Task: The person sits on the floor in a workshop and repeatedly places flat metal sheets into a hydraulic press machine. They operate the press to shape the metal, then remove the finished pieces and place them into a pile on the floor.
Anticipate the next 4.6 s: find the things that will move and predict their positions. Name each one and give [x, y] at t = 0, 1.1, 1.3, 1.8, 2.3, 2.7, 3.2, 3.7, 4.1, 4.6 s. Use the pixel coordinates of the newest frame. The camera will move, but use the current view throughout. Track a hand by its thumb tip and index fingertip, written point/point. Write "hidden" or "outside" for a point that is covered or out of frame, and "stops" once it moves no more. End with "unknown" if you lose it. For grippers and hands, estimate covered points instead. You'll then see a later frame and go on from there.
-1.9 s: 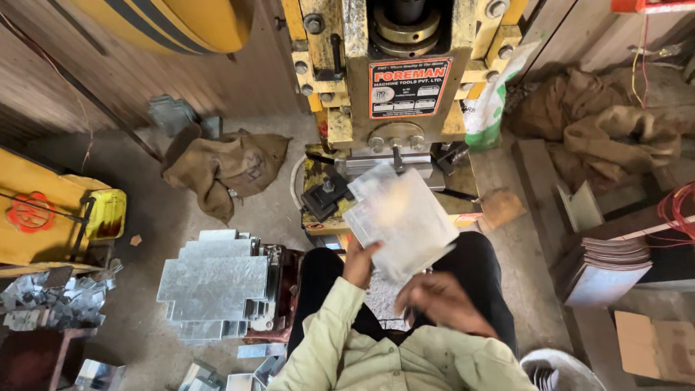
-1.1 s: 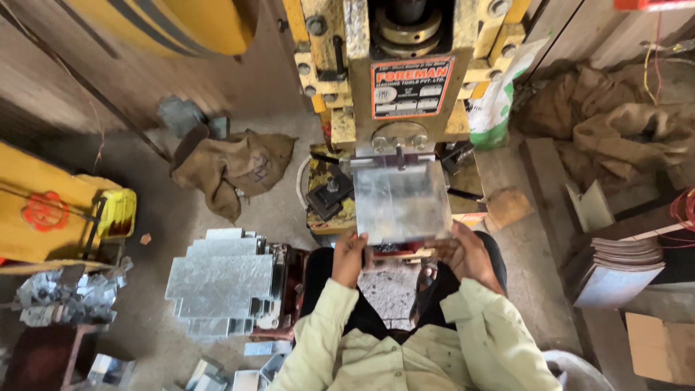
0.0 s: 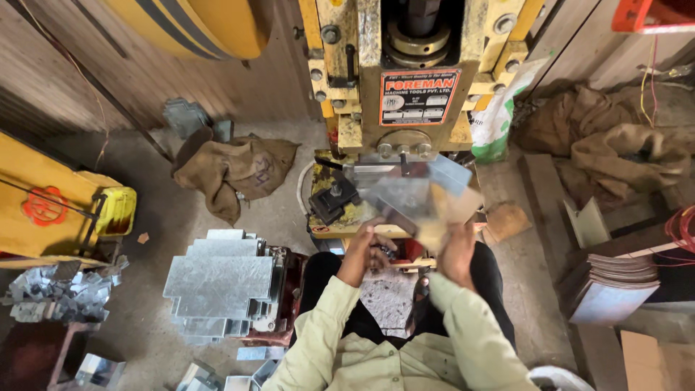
notched galvanized metal sheet: [421, 199] [401, 188] [400, 188] [416, 206] [398, 187] [402, 173] [398, 187] [313, 261] hidden hidden
left hand: [365, 225]/[380, 219] [394, 215]/[396, 225] [399, 206]/[400, 223] [349, 213]/[370, 210] [365, 215]/[360, 202] [368, 199]/[350, 191] [373, 217]/[354, 197] [354, 289]/[354, 276] [280, 234]/[270, 221] [225, 288]/[202, 280]
right hand: [447, 220]/[445, 213] [421, 234]/[412, 234] [441, 230]/[415, 233] [444, 221]/[459, 201] [420, 214]/[438, 191] [421, 201]/[442, 187] [432, 206]/[434, 194] [353, 270]/[355, 251] [334, 290]/[325, 295] [380, 264]/[374, 263]

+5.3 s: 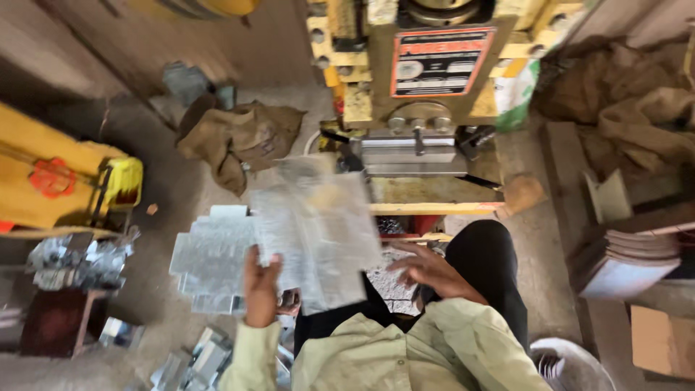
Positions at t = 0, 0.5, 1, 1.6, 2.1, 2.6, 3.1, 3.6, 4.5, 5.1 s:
notched galvanized metal sheet: [316, 234] [417, 199] [416, 191] [410, 177] [415, 199] [407, 186] [408, 175] [414, 165] [411, 171] [418, 158]
left hand: [278, 256]/[270, 244] [372, 225]/[377, 214] [362, 203]/[378, 208] [350, 198]/[379, 194] [389, 220]/[378, 194] [369, 216]/[369, 206] [359, 194]/[371, 189] [337, 191]/[374, 190] [387, 222]/[400, 226] [417, 172]/[425, 189]
right hand: [413, 269]/[397, 245] [466, 228]/[463, 209] [472, 211]/[466, 196] [459, 175]/[453, 174] [458, 243]/[453, 236] [461, 204]/[463, 190] [472, 187]/[465, 198] [479, 169]/[459, 171] [424, 206]/[417, 210] [452, 203]/[429, 210]

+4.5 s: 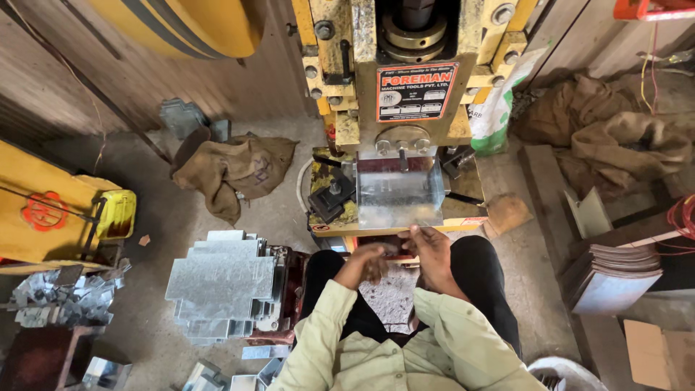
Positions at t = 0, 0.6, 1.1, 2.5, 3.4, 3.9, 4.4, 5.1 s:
notched galvanized metal sheet: [400, 195] [406, 183] [405, 234] [408, 185] outside outside outside hidden
notched galvanized metal sheet: [220, 281] [220, 281] [220, 281] [220, 281] [220, 281] [209, 283] [220, 287] [362, 257]
left hand: [379, 244]/[391, 249] [405, 196]/[413, 212] [339, 210]/[377, 216] [379, 212]/[357, 183] [371, 289]/[371, 276] [253, 242]/[236, 230] [204, 325]/[194, 337] [311, 268]/[310, 256]
right hand: [414, 228]/[407, 233] [440, 225]/[419, 232] [448, 217]/[436, 207] [424, 202]/[439, 183] [304, 334]/[293, 334] [378, 261]/[373, 260] [376, 265]/[372, 264] [429, 277]/[408, 267]

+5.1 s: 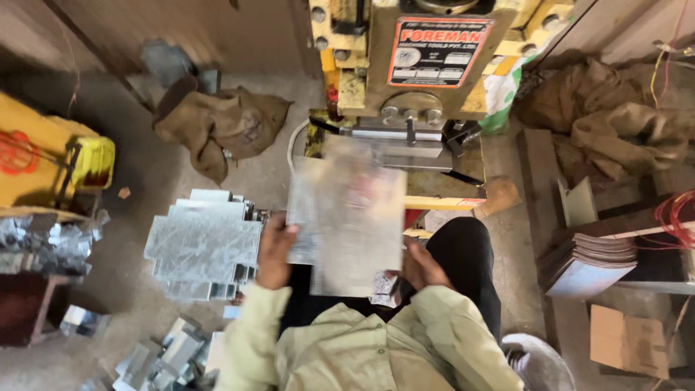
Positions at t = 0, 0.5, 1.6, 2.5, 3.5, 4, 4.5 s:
notched galvanized metal sheet: [345, 220] [399, 192] [402, 157] [382, 186] [396, 173] [402, 152] [414, 165]
left hand: [292, 230]/[291, 218] [354, 218]/[358, 214] [333, 191]/[360, 184] [381, 219]/[383, 207] [350, 198]/[352, 198] [327, 190]/[353, 199] [356, 186]/[373, 184]
right hand: [411, 243]/[391, 233] [437, 219]/[447, 197] [463, 169]/[443, 168] [426, 270]/[414, 274] [462, 187]/[432, 185] [470, 180]/[434, 182] [441, 183]/[439, 180]

